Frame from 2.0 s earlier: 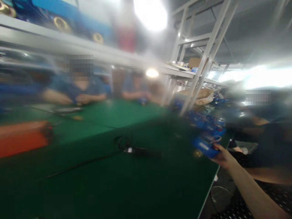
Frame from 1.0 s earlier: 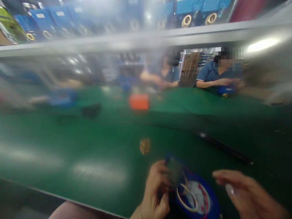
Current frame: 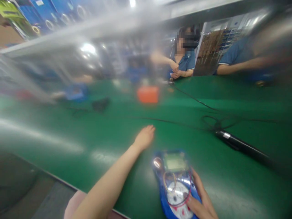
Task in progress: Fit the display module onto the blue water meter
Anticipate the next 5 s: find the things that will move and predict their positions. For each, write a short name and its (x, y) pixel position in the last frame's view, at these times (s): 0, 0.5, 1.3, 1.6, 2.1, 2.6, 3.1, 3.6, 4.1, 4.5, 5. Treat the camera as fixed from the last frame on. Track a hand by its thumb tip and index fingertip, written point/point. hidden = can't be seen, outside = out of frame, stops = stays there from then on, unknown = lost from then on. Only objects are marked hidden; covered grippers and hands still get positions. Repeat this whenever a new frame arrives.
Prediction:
blue water meter: (176, 187) (173, 191) (171, 193) (172, 198) (175, 196) (178, 193) (177, 193) (173, 195) stops
blue-framed LCD display module: (174, 162) (173, 160) (180, 144) (177, 141) (176, 138) (175, 136) (174, 137) stops
left hand: (153, 134)/(155, 129) (153, 152)/(157, 143) (150, 148)/(158, 148) (159, 141)/(160, 157) (165, 147)/(168, 151) (165, 148)/(167, 150) (163, 147)/(166, 153) (161, 148)/(159, 158) (159, 148)/(159, 158) (157, 149)/(161, 155) (159, 148)/(161, 158)
right hand: (190, 188)/(187, 165) (190, 180)/(191, 148) (180, 156)/(184, 143) (177, 155)/(182, 143) (178, 151)/(180, 144) (176, 149)/(181, 134) (174, 149)/(179, 134) (175, 151)/(176, 137) stops

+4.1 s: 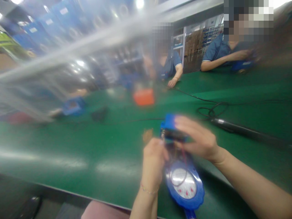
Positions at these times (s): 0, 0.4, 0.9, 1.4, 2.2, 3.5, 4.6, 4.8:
blue-framed LCD display module: (173, 129) (173, 129) (173, 129) (173, 129) (173, 129) (172, 137) (181, 133) (181, 132)
right hand: (177, 141)/(176, 127) (177, 141)/(176, 126) (176, 141)/(176, 126) (177, 141)/(176, 127) (176, 142)/(176, 125) (172, 149)/(170, 128) (185, 146)/(188, 126) (185, 149)/(189, 127)

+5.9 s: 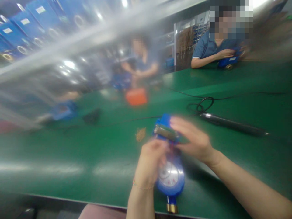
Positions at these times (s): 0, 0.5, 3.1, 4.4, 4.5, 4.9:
blue water meter: (170, 170) (168, 170) (165, 175) stops
blue-framed LCD display module: (166, 130) (166, 130) (166, 135) (169, 140) (168, 142) (166, 143)
left hand: (168, 145)/(168, 149) (168, 145)/(170, 151) (155, 131)/(159, 132) (154, 135)/(157, 138) (154, 131)/(157, 135) (157, 131)/(157, 129)
right hand: (174, 142)/(171, 126) (172, 144)/(172, 125) (166, 145)/(165, 126) (174, 149)/(166, 129) (174, 154)/(164, 132) (174, 156)/(162, 132)

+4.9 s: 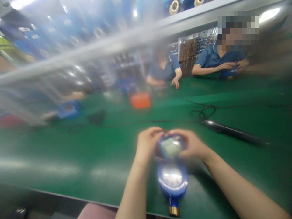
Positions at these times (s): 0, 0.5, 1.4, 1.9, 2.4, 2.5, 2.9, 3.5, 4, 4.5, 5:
blue water meter: (172, 171) (172, 171) (172, 171) (172, 171) (172, 171) (172, 171) (172, 171) (177, 176) (174, 175) (176, 175) (177, 175)
blue-framed LCD display module: (171, 146) (169, 147) (168, 151) (167, 148) (168, 153) (167, 153) (165, 142) (159, 139) (167, 150) (160, 149) (154, 147)
left hand: (162, 134)/(162, 132) (155, 152)/(158, 139) (172, 167)/(160, 143) (175, 157)/(162, 139) (173, 160)/(164, 142) (173, 161)/(164, 144) (171, 150)/(161, 133) (168, 149)/(155, 132) (171, 161)/(165, 146) (168, 161)/(157, 141) (163, 156)/(148, 138)
right hand: (179, 159)/(168, 135) (177, 159)/(166, 136) (177, 163)/(165, 139) (174, 161)/(163, 137) (172, 134)/(171, 137) (173, 135)/(172, 137) (168, 138)/(166, 137) (164, 163)/(156, 152) (167, 157)/(161, 150) unknown

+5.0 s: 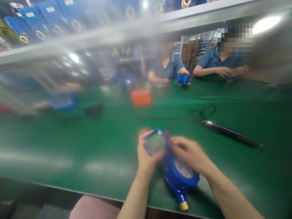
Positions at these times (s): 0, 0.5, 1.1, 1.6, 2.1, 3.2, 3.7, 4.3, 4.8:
blue water meter: (180, 170) (182, 173) (175, 192) (173, 187) stops
blue-framed LCD display module: (156, 142) (157, 156) (159, 162) (164, 168) (159, 166) (152, 160) (153, 158) (154, 162) (154, 161)
left hand: (165, 151)/(150, 133) (166, 159)/(147, 145) (168, 168)/(149, 150) (173, 179)/(158, 154) (167, 177)/(155, 152) (162, 167)/(146, 147) (160, 166)/(145, 145) (164, 172)/(150, 148) (162, 169)/(147, 147)
right hand: (172, 147)/(172, 150) (172, 148)/(173, 151) (172, 167)/(173, 171) (175, 158)/(167, 150) (176, 152)/(178, 153) (175, 153)/(182, 158) (175, 149)/(183, 155) (162, 152)/(163, 154) (178, 158)/(171, 156)

